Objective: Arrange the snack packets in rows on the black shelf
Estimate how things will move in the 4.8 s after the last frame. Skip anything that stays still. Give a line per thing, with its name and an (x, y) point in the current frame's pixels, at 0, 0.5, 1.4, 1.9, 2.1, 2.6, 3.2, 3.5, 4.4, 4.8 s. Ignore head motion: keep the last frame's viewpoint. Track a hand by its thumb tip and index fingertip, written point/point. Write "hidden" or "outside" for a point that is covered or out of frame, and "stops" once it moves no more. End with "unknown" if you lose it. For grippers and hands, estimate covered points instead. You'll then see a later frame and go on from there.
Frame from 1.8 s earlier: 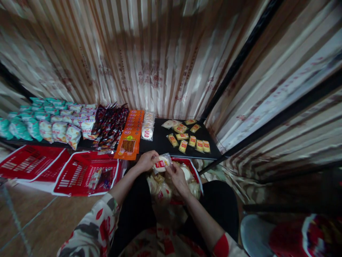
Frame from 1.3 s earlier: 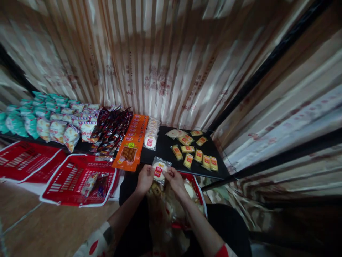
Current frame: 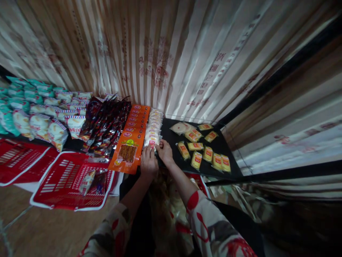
round white rice cracker packet: hidden (178, 195) (186, 200) (173, 189) (167, 184) (161, 168) (152, 149) (152, 147) stops
left hand: (154, 157)/(155, 148) (161, 184)/(166, 178) (180, 219)/(182, 198) (166, 189)/(171, 183) (161, 179)/(165, 174) (153, 172)/(151, 159) (152, 167)/(155, 156) (153, 165)/(156, 153) (157, 170)/(161, 164) (160, 230)/(165, 213)
right hand: (157, 145)/(158, 141) (190, 194)/(187, 188) (193, 200)/(193, 186) (183, 189)/(178, 185) (175, 188)/(172, 181) (165, 171)/(165, 168) (156, 153)/(157, 150) (157, 151)/(158, 148) (173, 169)/(172, 165) (170, 218)/(168, 214)

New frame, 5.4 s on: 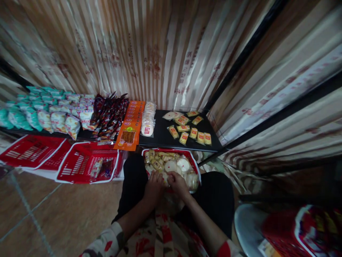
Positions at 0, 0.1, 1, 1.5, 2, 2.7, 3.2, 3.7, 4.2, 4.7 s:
round white rice cracker packet: (166, 179) (166, 178) (172, 176) (155, 149) (148, 134) stops
left hand: (163, 185)/(162, 176) (165, 184)/(163, 174) (172, 175)/(171, 166) (155, 146)/(153, 146) (149, 143)/(150, 136) (149, 143)/(150, 134) (156, 170)/(159, 169) (158, 178)/(159, 175) (155, 177)/(158, 175) (157, 165)/(155, 166)
right hand: (170, 178)/(167, 175) (171, 175)/(168, 172) (171, 162)/(168, 159) (159, 150)/(158, 149) (152, 134)/(152, 135) (153, 134)/(155, 133) (162, 171)/(163, 167) (167, 161)/(166, 157) (169, 176)/(166, 173) (163, 171)/(160, 171)

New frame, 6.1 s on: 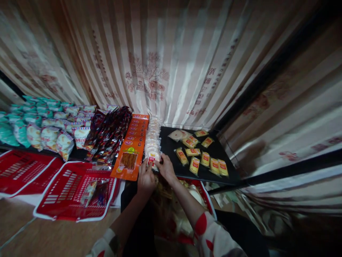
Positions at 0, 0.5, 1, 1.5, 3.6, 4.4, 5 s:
round white rice cracker packet: hidden hidden hidden (184, 214) (176, 144) (173, 123) (168, 124)
left hand: (150, 172)/(152, 162) (151, 170)/(153, 159) (153, 178)/(157, 172) (180, 219)/(181, 206) (172, 137)/(169, 133) (177, 127)/(175, 124) (171, 127)/(171, 127)
right hand: (155, 161)/(156, 157) (155, 158)/(157, 154) (186, 191)/(183, 187) (186, 206)/(184, 199) (176, 141)/(175, 138) (173, 126)/(173, 128) (171, 126)/(172, 126)

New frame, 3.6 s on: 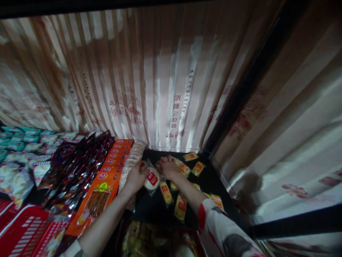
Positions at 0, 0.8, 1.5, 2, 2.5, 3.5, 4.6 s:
round white rice cracker packet: (151, 178) (154, 148) (150, 148) (150, 150) (150, 150) (150, 150) hidden
round white rice cracker packet: hidden hidden hidden (172, 169) (171, 169) (158, 161) (151, 153)
left hand: (148, 168)/(146, 162) (157, 153)/(156, 149) (153, 152)/(155, 152) (163, 166)/(164, 162) (172, 178)/(170, 168) (158, 172)/(159, 162) (153, 164)/(152, 156)
right hand: (157, 170)/(157, 166) (157, 150)/(157, 152) (155, 150)/(157, 149) (172, 157)/(170, 157) (176, 163)/(172, 163) (162, 160)/(161, 160) (169, 158)/(171, 157)

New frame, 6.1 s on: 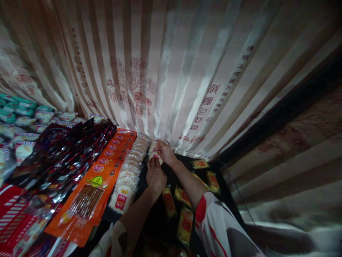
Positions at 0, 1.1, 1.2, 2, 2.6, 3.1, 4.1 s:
round white rice cracker packet: hidden hidden hidden outside outside outside (153, 159)
left hand: (159, 170)/(158, 158) (159, 171)/(156, 158) (160, 179)/(161, 169) outside outside outside/(163, 255) (155, 171)/(158, 162)
right hand: (159, 151)/(154, 142) (165, 156)/(164, 151) (168, 169)/(167, 162) outside/(180, 256) outside outside/(191, 251) (159, 161)/(158, 159)

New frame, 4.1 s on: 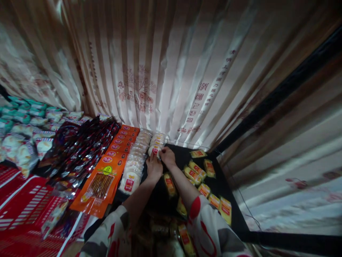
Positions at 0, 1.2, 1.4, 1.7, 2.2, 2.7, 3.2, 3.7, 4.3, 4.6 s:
round white rice cracker packet: hidden outside outside outside (180, 252) (173, 214) (164, 180) (154, 162) (154, 154) (154, 156)
left hand: (158, 160)/(161, 153) outside unknown
right hand: (161, 152)/(161, 151) outside outside outside (197, 236)/(190, 227) (180, 209)/(180, 195) (168, 189)/(169, 178) (158, 158)/(157, 154) (159, 155)/(163, 147) (165, 171)/(166, 162)

